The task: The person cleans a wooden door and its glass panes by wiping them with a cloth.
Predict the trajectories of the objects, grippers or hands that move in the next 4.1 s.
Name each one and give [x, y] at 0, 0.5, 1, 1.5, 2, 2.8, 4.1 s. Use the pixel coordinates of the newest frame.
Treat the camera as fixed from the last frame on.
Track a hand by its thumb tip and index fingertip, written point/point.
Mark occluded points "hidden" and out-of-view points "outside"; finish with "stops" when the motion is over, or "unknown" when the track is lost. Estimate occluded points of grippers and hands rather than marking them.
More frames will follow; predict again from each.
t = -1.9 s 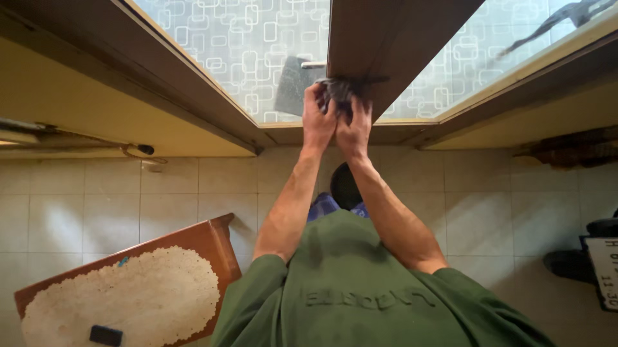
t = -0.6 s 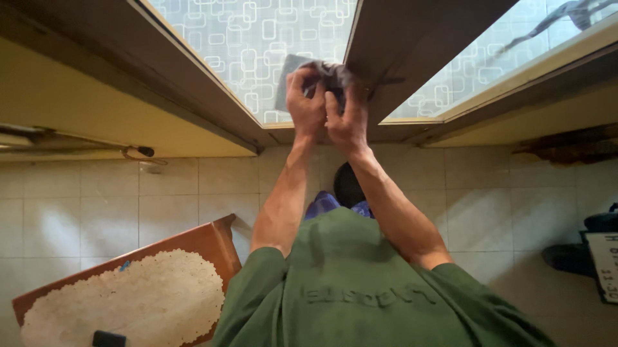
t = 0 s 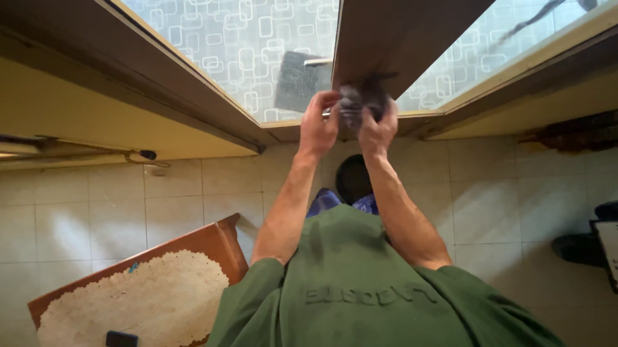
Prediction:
grey-purple cleaning cloth: [359, 102] [348, 114] [346, 118] [382, 84] [380, 78] [378, 66] [378, 38]
left hand: [338, 107]/[336, 94] [339, 113]/[338, 109] [341, 116]/[338, 107] [340, 116]/[336, 103] [346, 110]/[344, 95] [363, 97]/[359, 73] [351, 75]/[350, 56]
right hand: [362, 106]/[372, 93] [359, 93]/[352, 96] [360, 109]/[350, 108] [388, 87]/[404, 73] unknown

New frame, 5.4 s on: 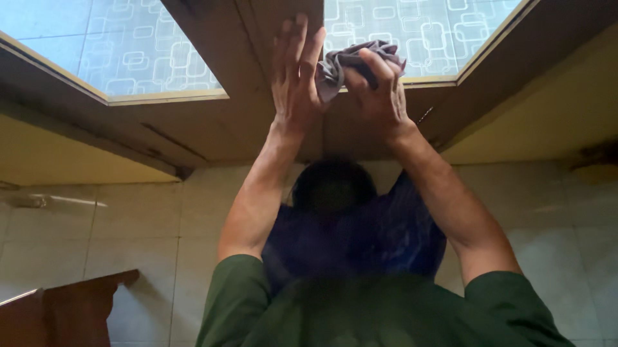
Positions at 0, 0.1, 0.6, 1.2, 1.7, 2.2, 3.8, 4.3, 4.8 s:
grey-purple cleaning cloth: [357, 63] [360, 61] [391, 10] [367, 76] outside [407, 73] hidden [394, 1] outside
left hand: [339, 64]/[318, 31] [332, 62]/[320, 33] [317, 61]/[317, 29] [318, 65]/[318, 40] [317, 62]/[318, 38] [320, 61]/[322, 33] [326, 11]/outside [318, 15]/outside [317, 19]/outside
right hand: [348, 87]/[345, 70] [352, 79]/[348, 65] [388, 14]/outside [354, 106]/[346, 88] outside [386, 84]/[401, 74] unknown

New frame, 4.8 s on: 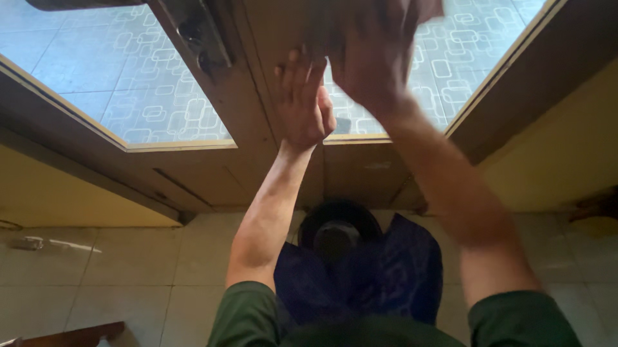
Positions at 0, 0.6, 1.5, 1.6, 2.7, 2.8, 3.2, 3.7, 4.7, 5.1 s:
grey-purple cleaning cloth: [372, 21] [444, 50] [374, 145] [397, 149] [348, 150] [350, 150] [371, 147] [358, 149] [426, 151] [414, 150]
left hand: [320, 86]/[320, 58] [316, 88]/[315, 57] [321, 92]/[330, 65] [320, 91]/[330, 64] [324, 91]/[336, 67] [325, 91]/[336, 68] [322, 93]/[333, 71] [321, 91]/[333, 70] [355, 129]/[366, 116] [391, 151]/[403, 135]
right hand: [334, 48]/[338, 14] [405, 70]/[441, 32] [356, 148]/[362, 141] [384, 150]/[386, 142] [334, 157]/[328, 149] [334, 156]/[327, 146] [347, 151]/[346, 145] [351, 149]/[344, 142] [425, 141]/[425, 137] [416, 145]/[423, 137]

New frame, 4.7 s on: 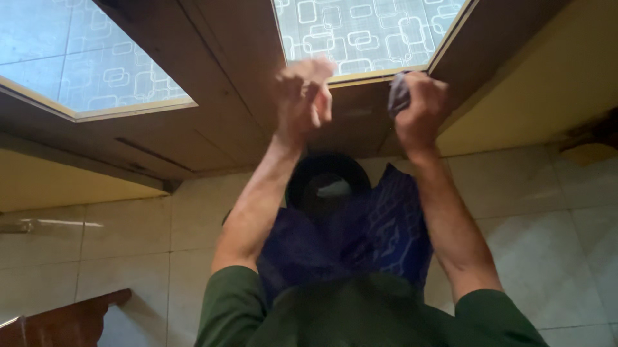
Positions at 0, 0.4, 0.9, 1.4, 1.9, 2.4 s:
grey-purple cleaning cloth: [403, 94] [389, 95] [427, 93] outside [410, 87] outside
left hand: [319, 78]/[328, 61] [364, 99]/[375, 79] [365, 99]/[376, 82] stops
right hand: [402, 83]/[401, 78] [392, 88]/[398, 78] [433, 82]/[431, 73] outside [380, 98]/[387, 90] [375, 3]/outside

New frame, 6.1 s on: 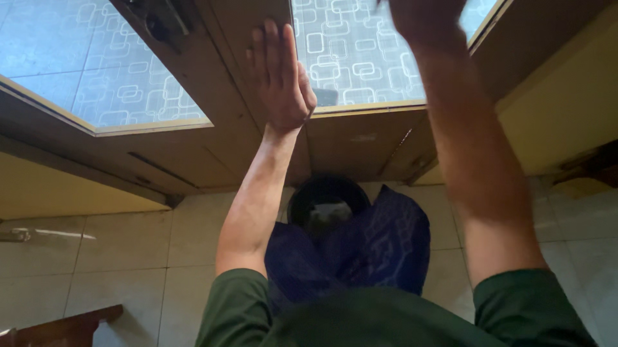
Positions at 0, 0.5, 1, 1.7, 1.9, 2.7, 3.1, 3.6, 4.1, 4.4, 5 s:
grey-purple cleaning cloth: hidden [333, 78] [399, 113] [338, 111] [316, 107] [282, 98] [305, 121] [410, 117] [350, 126] [401, 127] [407, 136]
left hand: [295, 64]/[285, 28] [294, 70]/[281, 29] [289, 73]/[288, 42] [303, 124]/[310, 101] [298, 125]/[298, 101] [272, 133]/[251, 113] [295, 147]/[285, 128] [321, 143]/[312, 126] [320, 143]/[311, 129] [321, 144]/[315, 130] [325, 145]/[321, 130]

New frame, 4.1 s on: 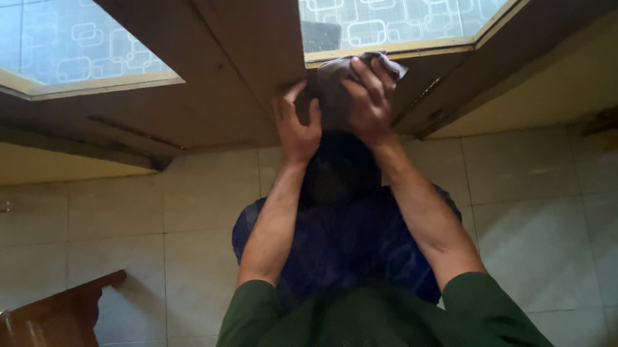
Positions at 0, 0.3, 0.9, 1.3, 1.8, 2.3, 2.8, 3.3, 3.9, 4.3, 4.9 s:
grey-purple cleaning cloth: [350, 79] [410, 76] [417, 86] [348, 95] [425, 82] [363, 94] [417, 88] [388, 92] [346, 89] [297, 33] [305, 90]
left hand: [315, 102]/[304, 85] [317, 102]/[308, 87] [321, 104]/[315, 86] [326, 108]/[322, 89] [348, 110]/[346, 94] [349, 111]/[341, 93] [363, 109]/[360, 87] [357, 108]/[353, 87] [335, 116]/[326, 98] [280, 71]/[266, 51] [296, 94]/[288, 83]
right hand: [357, 88]/[348, 80] [402, 88]/[411, 73] [409, 90]/[438, 77] [344, 100]/[363, 83] [423, 86]/[447, 72] [362, 104]/[378, 84] [420, 88]/[437, 75] [385, 98]/[407, 84] [350, 102]/[352, 91] [299, 51]/[294, 46] [315, 99]/[306, 92]

